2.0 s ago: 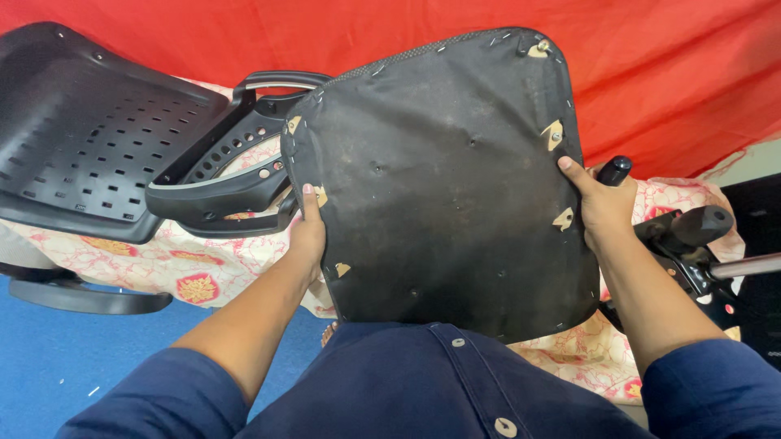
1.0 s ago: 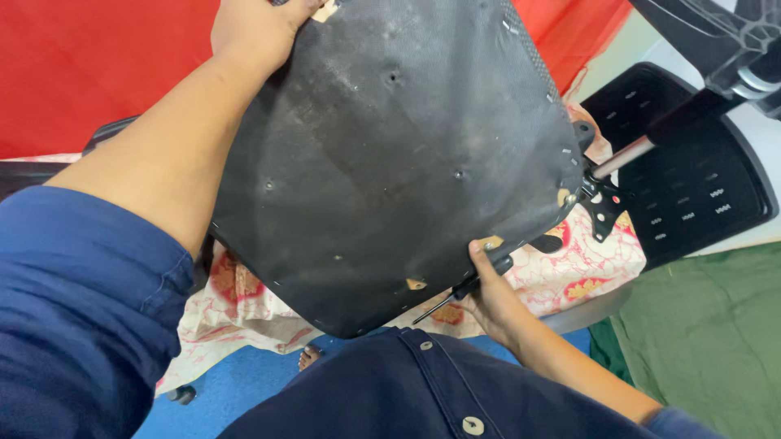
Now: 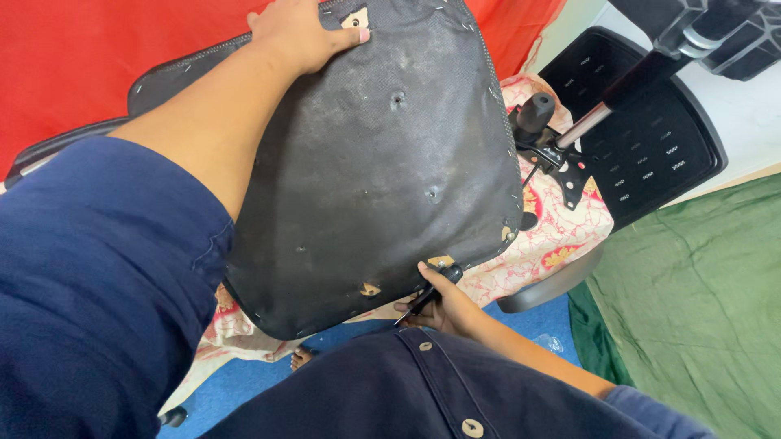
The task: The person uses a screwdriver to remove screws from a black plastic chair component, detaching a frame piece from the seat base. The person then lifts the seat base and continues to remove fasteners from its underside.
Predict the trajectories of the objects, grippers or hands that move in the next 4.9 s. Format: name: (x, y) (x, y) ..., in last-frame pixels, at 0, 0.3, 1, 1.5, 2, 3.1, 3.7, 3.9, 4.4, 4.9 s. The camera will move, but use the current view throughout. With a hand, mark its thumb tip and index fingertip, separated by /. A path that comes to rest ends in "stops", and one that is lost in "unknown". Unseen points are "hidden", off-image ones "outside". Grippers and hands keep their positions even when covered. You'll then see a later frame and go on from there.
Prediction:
black padded chair seat: (360, 171) (352, 183) (339, 209) (334, 208) (342, 199) (352, 191) (343, 191) stops
black-handled screwdriver: (428, 294) (427, 298) (458, 160) (412, 163) (427, 164) (338, 221) (341, 249) (347, 268) (335, 284) (401, 248)
left hand: (366, 42)/outside (357, 73)/(307, 12) (346, 99)/(307, 56) (342, 111)/(308, 62) (332, 169)/(306, 128) (261, 324)/(242, 289) (247, 343)/(229, 318) (259, 342)/(248, 315) (311, 355)/(318, 306) (312, 351)/(314, 308)
right hand: (424, 264)/(406, 292) (410, 282)/(406, 303) (415, 159)/(431, 173) (423, 143)/(408, 175) (441, 139)/(420, 173) (348, 165)/(336, 188) (349, 204)/(347, 228) (356, 222)/(358, 247) (341, 243)/(342, 267) (415, 201)/(412, 226)

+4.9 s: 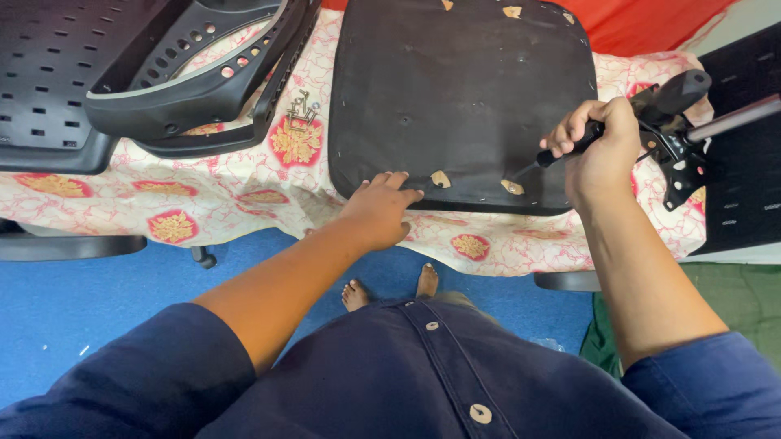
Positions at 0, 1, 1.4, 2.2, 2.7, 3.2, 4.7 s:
black-handled screwdriver: (555, 152) (575, 154) (570, 153) (557, 158) (575, 161) (596, 160) (595, 169)
left hand: (407, 230)/(420, 193) (507, 232)/(515, 190) (505, 231)/(512, 190) (508, 229)/(510, 193) (510, 235)/(516, 197) (442, 199)/(442, 146) unknown
right hand: (599, 106)/(583, 132) (605, 109)/(594, 137) (586, 110)/(577, 141) (557, 122)/(543, 139) (561, 130)/(572, 144) (584, 137)/(609, 134) (666, 130)/(629, 148)

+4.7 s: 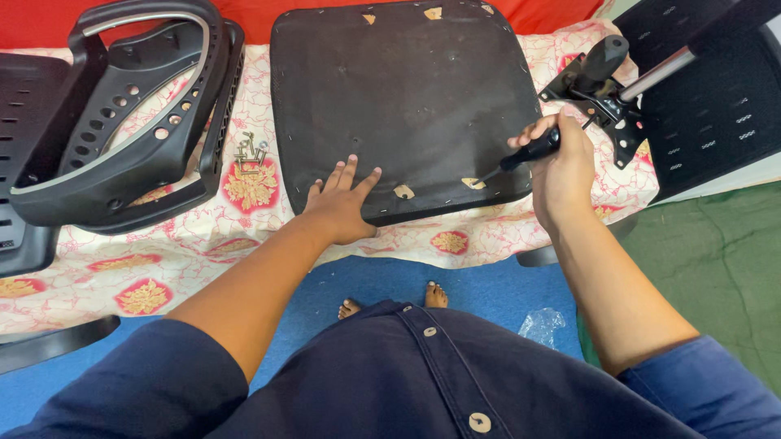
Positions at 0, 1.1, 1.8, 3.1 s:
black-handled screwdriver: (520, 156) (494, 145) (493, 153) (478, 153)
right hand: (570, 108)/(544, 130) (519, 103)/(504, 109) (517, 109)/(505, 126) (491, 110)/(482, 120)

